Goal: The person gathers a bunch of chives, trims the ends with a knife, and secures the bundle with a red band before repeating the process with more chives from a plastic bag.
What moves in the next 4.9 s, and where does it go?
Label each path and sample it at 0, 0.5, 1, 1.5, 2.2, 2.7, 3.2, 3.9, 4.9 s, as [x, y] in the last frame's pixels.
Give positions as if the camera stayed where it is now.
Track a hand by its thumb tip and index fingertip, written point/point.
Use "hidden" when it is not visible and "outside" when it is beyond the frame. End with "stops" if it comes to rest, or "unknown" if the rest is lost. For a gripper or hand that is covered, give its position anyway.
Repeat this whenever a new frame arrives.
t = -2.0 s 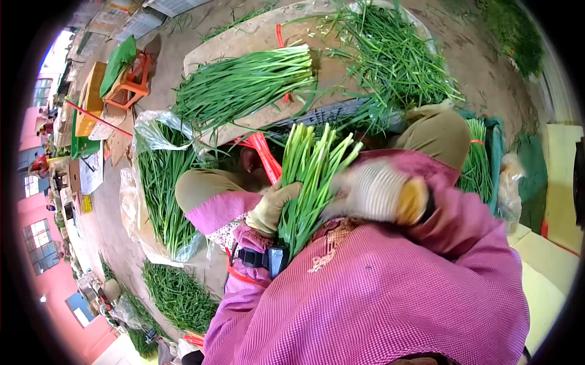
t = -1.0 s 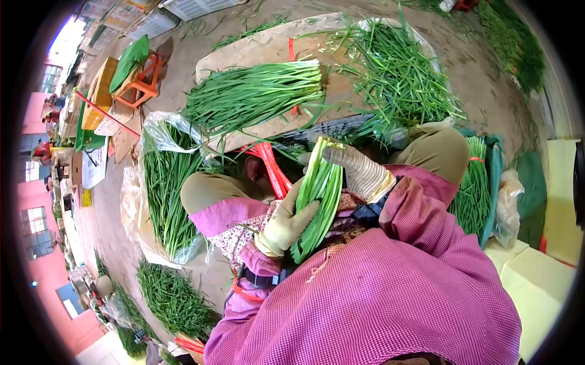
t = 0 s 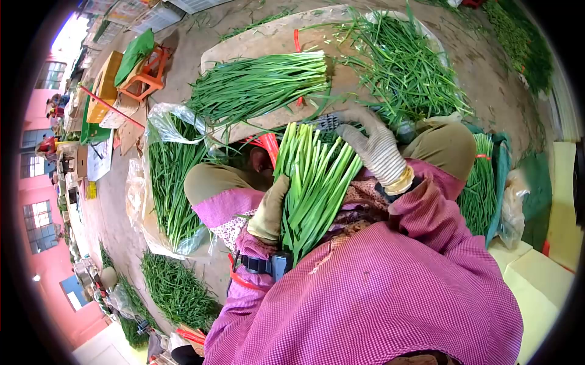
large bunch of chives: [311, 190] [316, 191] [321, 191] [319, 191] [314, 195] [362, 159] [305, 147] [125, 132] [252, 67]
left hand: [284, 175]/[304, 170] [289, 175]/[309, 171] [306, 191]/[314, 177] [300, 189]/[308, 175] [309, 197]/[318, 181] [369, 206]/[298, 113] [339, 135]/[312, 102] [78, 109]/[80, 84] [290, 75]/[286, 36]
right hand: [339, 126]/[338, 116] [326, 147]/[328, 149] [342, 128]/[341, 127] [385, 131]/[395, 113] [315, 144]/[301, 142] [339, 100]/[338, 86] [235, 118]/[251, 59] [375, 145]/[377, 137] [339, 41]/[344, 37]

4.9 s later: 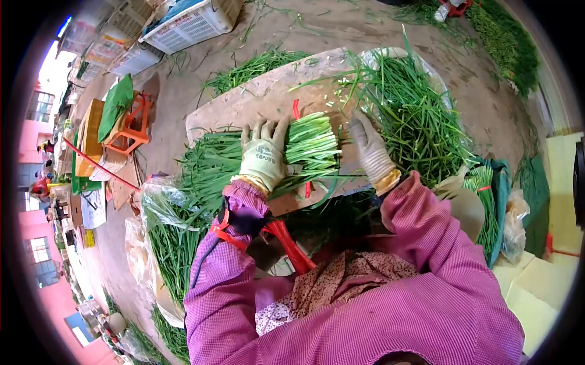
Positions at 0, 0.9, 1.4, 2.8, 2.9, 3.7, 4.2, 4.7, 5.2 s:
large bunch of chives: [251, 160] [246, 163] [246, 163] [244, 174] [241, 175] [244, 167] [244, 165] [246, 167] [244, 171]
small handful of chives: hidden hidden hidden [250, 142] [245, 141] [250, 0] [306, 73] [308, 79] [308, 79]
left hand: [296, 165]/[286, 114] [298, 175]/[283, 122] [296, 172]/[286, 124] [290, 169]/[299, 144] [289, 169]/[296, 144] [291, 171]/[295, 141] [300, 173]/[282, 134] [290, 168]/[288, 137] [293, 173]/[287, 137]
right hand: [351, 121]/[354, 109] [316, 156]/[315, 168] [335, 110]/[338, 107] [293, 141]/[298, 121] [287, 139]/[291, 119] outside/[316, 10] [350, 88]/[354, 78] [293, 97]/[296, 90] [276, 120]/[282, 119]

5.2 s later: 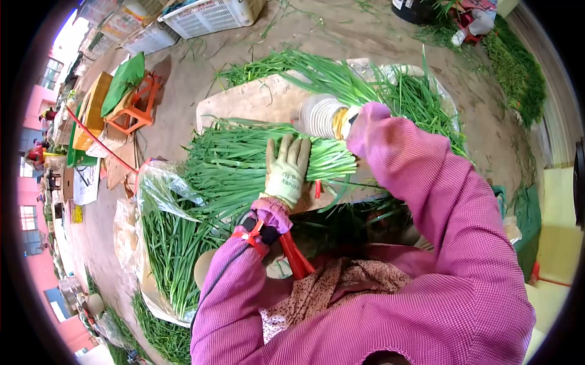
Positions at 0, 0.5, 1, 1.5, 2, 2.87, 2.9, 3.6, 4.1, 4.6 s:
large bunch of chives: [256, 166] [254, 161] [251, 156] [254, 163] [251, 170] [248, 159] [248, 161] [247, 155] [243, 154] [246, 159]
red band: [318, 188] [318, 188] [318, 188] [312, 109] [307, 138] [286, 112] [285, 115] [303, 130] [302, 128] [297, 156]
left hand: [305, 175]/[306, 138] [306, 169]/[302, 122] [306, 177]/[298, 122] [312, 171]/[302, 131] [314, 174]/[300, 136] [313, 165]/[299, 131] [313, 165]/[298, 130] [313, 158]/[304, 121] [312, 163]/[304, 129] [315, 170]/[308, 132]
right hand: [298, 120]/[303, 119] [332, 188]/[326, 175] [310, 157]/[312, 161] [308, 107]/[312, 105] [305, 161]/[312, 157] [288, 109]/[292, 107] [282, 106]/[286, 104] [322, 128]/[314, 122] [307, 152]/[312, 148] [316, 106]/[311, 104]

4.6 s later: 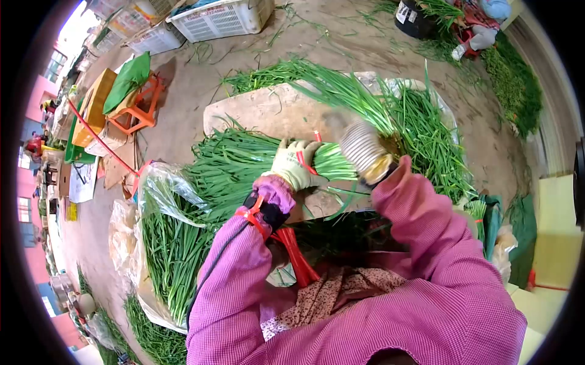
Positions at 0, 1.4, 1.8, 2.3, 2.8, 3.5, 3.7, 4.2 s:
red band: [306, 164] [311, 186] [318, 185] [319, 179] [320, 170] stops
left hand: [325, 179]/[319, 141] [322, 193]/[319, 150] [320, 193]/[309, 150] [323, 191]/[315, 153] [324, 184]/[321, 146] [322, 184]/[316, 145] stops
right hand: [331, 116]/[326, 114] [310, 147]/[320, 148] [300, 143]/[307, 138] [318, 156]/[324, 150] [320, 180]/[326, 162] [324, 176]/[324, 166] [326, 164]/[323, 148] [321, 167]/[323, 151]

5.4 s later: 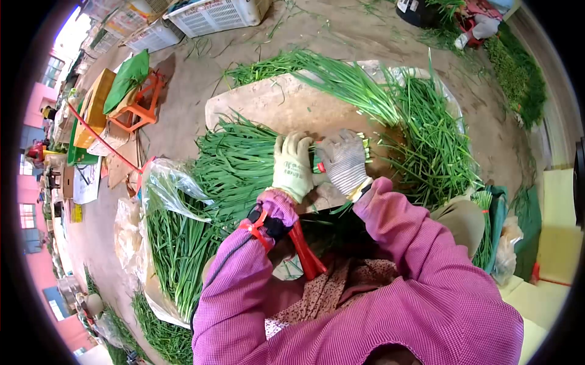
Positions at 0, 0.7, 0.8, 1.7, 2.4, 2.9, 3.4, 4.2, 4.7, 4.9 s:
large bunch of chives: [261, 164] [263, 158] [266, 158] [295, 155] [282, 160] [269, 165] [270, 154] [248, 150] [277, 171] [281, 170]
red band: [321, 166] [332, 161] [334, 162] hidden [330, 161] [332, 166] [327, 144] hidden hidden hidden
left hand: [325, 171]/[311, 137] [327, 144]/[325, 144] [331, 143]/[330, 143] [318, 143]/[318, 140] [324, 146]/[325, 140] [326, 144]/[326, 141] [328, 145]/[330, 146] [320, 145]/[322, 144] [341, 147]/[337, 140] [347, 152]/[344, 141]
right hand: [322, 151]/[324, 146] [326, 137]/[325, 130] [326, 137]/[325, 132] [331, 146]/[334, 142] [334, 149]/[333, 147] [334, 147]/[337, 146] [332, 154]/[335, 151] [317, 150]/[324, 148] [361, 118]/[353, 110] [315, 145]/[312, 144]

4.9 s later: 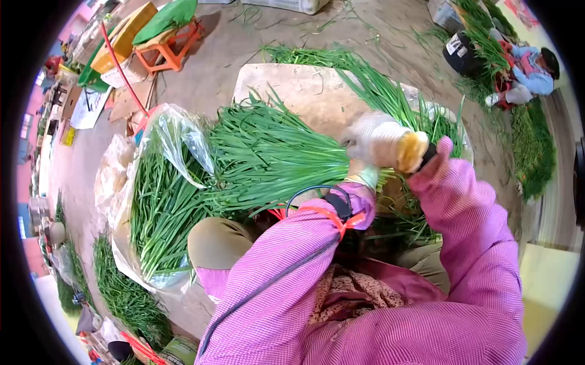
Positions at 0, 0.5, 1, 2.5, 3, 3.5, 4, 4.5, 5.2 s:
large bunch of chives: [297, 157] [288, 160] [285, 159] [293, 142] [318, 153] [317, 149] [314, 153] [307, 156] [306, 159]
red band: hidden [352, 177] [353, 175] [346, 158] hidden hidden hidden hidden hidden
knife: hidden hidden hidden hidden hidden hidden [463, 206] [415, 195] [391, 192]
left hand: [367, 161]/[366, 150] [373, 167]/[374, 155] [380, 167]/[383, 155] [347, 149]/[344, 129] [362, 183]/[385, 141] [364, 182]/[381, 139] [368, 192]/[388, 141] [365, 188]/[374, 151] [367, 186]/[374, 153]
right hand: [351, 142]/[347, 141] [348, 152]/[348, 147] [355, 147]/[355, 148] [371, 178]/[367, 175] [437, 205]/[438, 202] [430, 203]/[432, 191] [463, 210]/[466, 209] [410, 236]/[423, 224] [387, 224]/[395, 219]

